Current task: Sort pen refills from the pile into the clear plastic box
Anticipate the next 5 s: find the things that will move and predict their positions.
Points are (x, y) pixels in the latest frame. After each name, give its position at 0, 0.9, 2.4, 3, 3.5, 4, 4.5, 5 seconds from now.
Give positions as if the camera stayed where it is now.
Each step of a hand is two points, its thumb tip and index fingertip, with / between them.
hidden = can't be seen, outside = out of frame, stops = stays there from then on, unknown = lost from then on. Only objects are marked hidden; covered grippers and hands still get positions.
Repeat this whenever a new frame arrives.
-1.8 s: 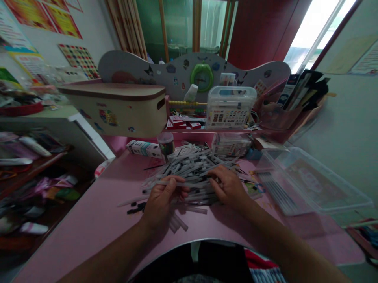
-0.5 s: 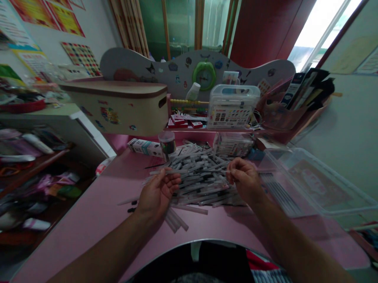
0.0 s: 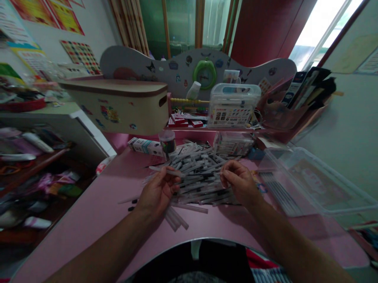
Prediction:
translucent grey pen: (165, 171) (175, 173) (182, 176) (182, 179) (182, 180) (182, 181) (183, 177) (185, 179)
left hand: (166, 170)/(171, 170) (171, 172)/(175, 170) (179, 176)/(182, 173) (184, 178)/(186, 176) (187, 180)/(188, 177) (187, 181)/(188, 177) (183, 177)/(182, 174) (186, 179)/(184, 175)
right hand: (223, 171)/(225, 175) (198, 196)/(200, 194) (203, 183)/(203, 183) (204, 185)/(204, 182) (206, 180)/(208, 189) (206, 179)/(208, 191) (207, 179)/(209, 189) (208, 177)/(209, 189)

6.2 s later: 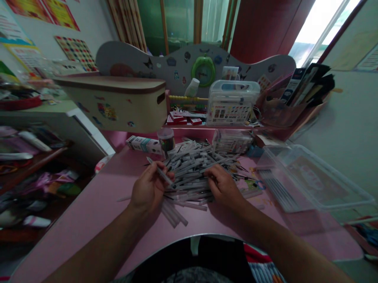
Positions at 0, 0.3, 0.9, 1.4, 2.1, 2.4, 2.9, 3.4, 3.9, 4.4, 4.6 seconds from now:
translucent grey pen: (160, 171) (159, 168) (163, 169) (168, 170) (173, 174) (192, 178) (195, 183) (195, 186) stops
left hand: (159, 162)/(163, 166) (160, 161)/(166, 169) (166, 165)/(172, 172) (171, 168)/(177, 175) (175, 172)/(183, 179) (191, 184)/(195, 184) (195, 189)/(202, 191) (194, 191)/(202, 192) (194, 192)/(200, 193) stops
right hand: (211, 180)/(204, 179) (209, 184)/(204, 185) (195, 193)/(197, 195) (192, 201)/(195, 198) (196, 187)/(194, 188) (203, 176)/(201, 168) (205, 176)/(201, 174) (202, 184)/(196, 183) (201, 187)/(195, 188) stops

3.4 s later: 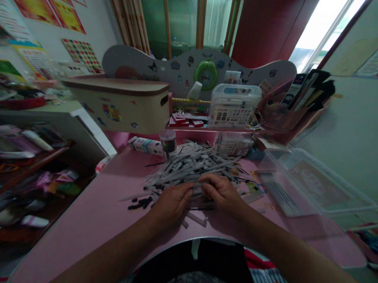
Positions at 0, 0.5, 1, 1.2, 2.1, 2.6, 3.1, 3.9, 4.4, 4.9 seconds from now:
translucent grey pen: (197, 188) (196, 189) (195, 189) (196, 190) (309, 160) (285, 179) hidden hidden hidden hidden
translucent grey pen: hidden hidden hidden hidden hidden hidden hidden hidden (194, 203) (182, 179)
left hand: (196, 193)/(203, 194) (195, 194)/(201, 195) (195, 195)/(200, 195) (195, 195)/(199, 193) (187, 192)/(194, 178) (187, 194)/(194, 182) (188, 194)/(194, 182) (190, 196)/(198, 190) (198, 208)/(203, 197) (191, 192)/(193, 196)
right hand: (204, 187)/(198, 185) (202, 189)/(196, 190) (202, 189)/(196, 190) (202, 191)/(197, 191) (330, 170)/(330, 176) (298, 181)/(313, 197) (297, 176)/(306, 192) (246, 207)/(240, 211) (233, 203)/(231, 206) (219, 201)/(217, 205)

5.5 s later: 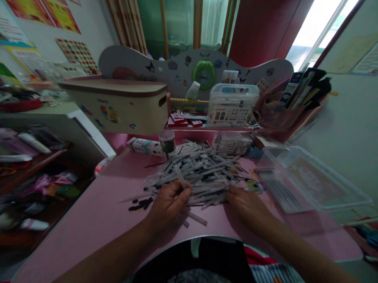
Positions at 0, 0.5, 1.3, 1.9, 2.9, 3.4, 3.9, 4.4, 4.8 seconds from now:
thin black pen refill: hidden (233, 176) (206, 175) (196, 184) hidden hidden hidden hidden hidden
left hand: (191, 191)/(191, 193) (192, 190)/(192, 191) (178, 175)/(179, 173) (186, 182)/(187, 179) (178, 176)/(180, 175) (178, 176)/(180, 176) (179, 177)/(181, 176) (182, 179)/(184, 175) (186, 180)/(187, 177)
right hand: (233, 200)/(228, 203) (241, 185)/(237, 192) (217, 174)/(215, 173) (200, 200)/(195, 173) (246, 179)/(249, 179) (243, 177)/(245, 177) (244, 176)/(246, 177) (213, 181)/(212, 179) (204, 181)/(205, 180)

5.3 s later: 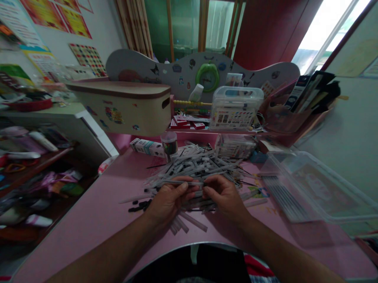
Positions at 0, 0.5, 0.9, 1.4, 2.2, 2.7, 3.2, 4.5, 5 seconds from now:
translucent grey pen: (182, 183) (184, 184) (184, 185) (185, 185) (168, 173) (163, 171) (163, 172) (196, 178) (198, 182)
left hand: (191, 184)/(190, 180) (193, 186)/(191, 182) (193, 187)/(192, 183) (193, 187)/(192, 183) (179, 174)/(180, 173) (171, 169)/(173, 170) (172, 169)/(174, 172) (189, 188)/(196, 188) (191, 192)/(198, 188)
right hand: (203, 188)/(204, 185) (205, 188)/(205, 187) (205, 189)/(207, 190) (206, 187)/(208, 196) (204, 192)/(201, 195) (195, 211)/(196, 213) (183, 199)/(182, 200) (213, 172)/(210, 171) (211, 179)/(206, 177)

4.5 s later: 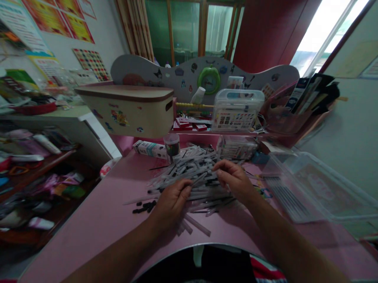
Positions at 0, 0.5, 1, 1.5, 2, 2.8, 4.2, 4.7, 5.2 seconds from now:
translucent grey pen: (200, 179) (202, 183) (201, 185) (200, 185) (200, 185) (301, 151) hidden hidden hidden
left hand: (193, 189)/(200, 189) (195, 193)/(202, 189) (195, 194)/(203, 190) (194, 197)/(199, 190) (193, 194)/(198, 191) (187, 190)/(194, 180) (181, 183)/(186, 176) (182, 184)/(187, 177) (183, 184)/(190, 179)
right hand: (216, 173)/(213, 172) (214, 179)/(210, 178) (211, 176)/(206, 181) (209, 176)/(205, 181) (209, 176)/(205, 180) (317, 168)/(315, 170) (309, 155)/(318, 170) (221, 191)/(219, 196) (214, 195)/(212, 195)

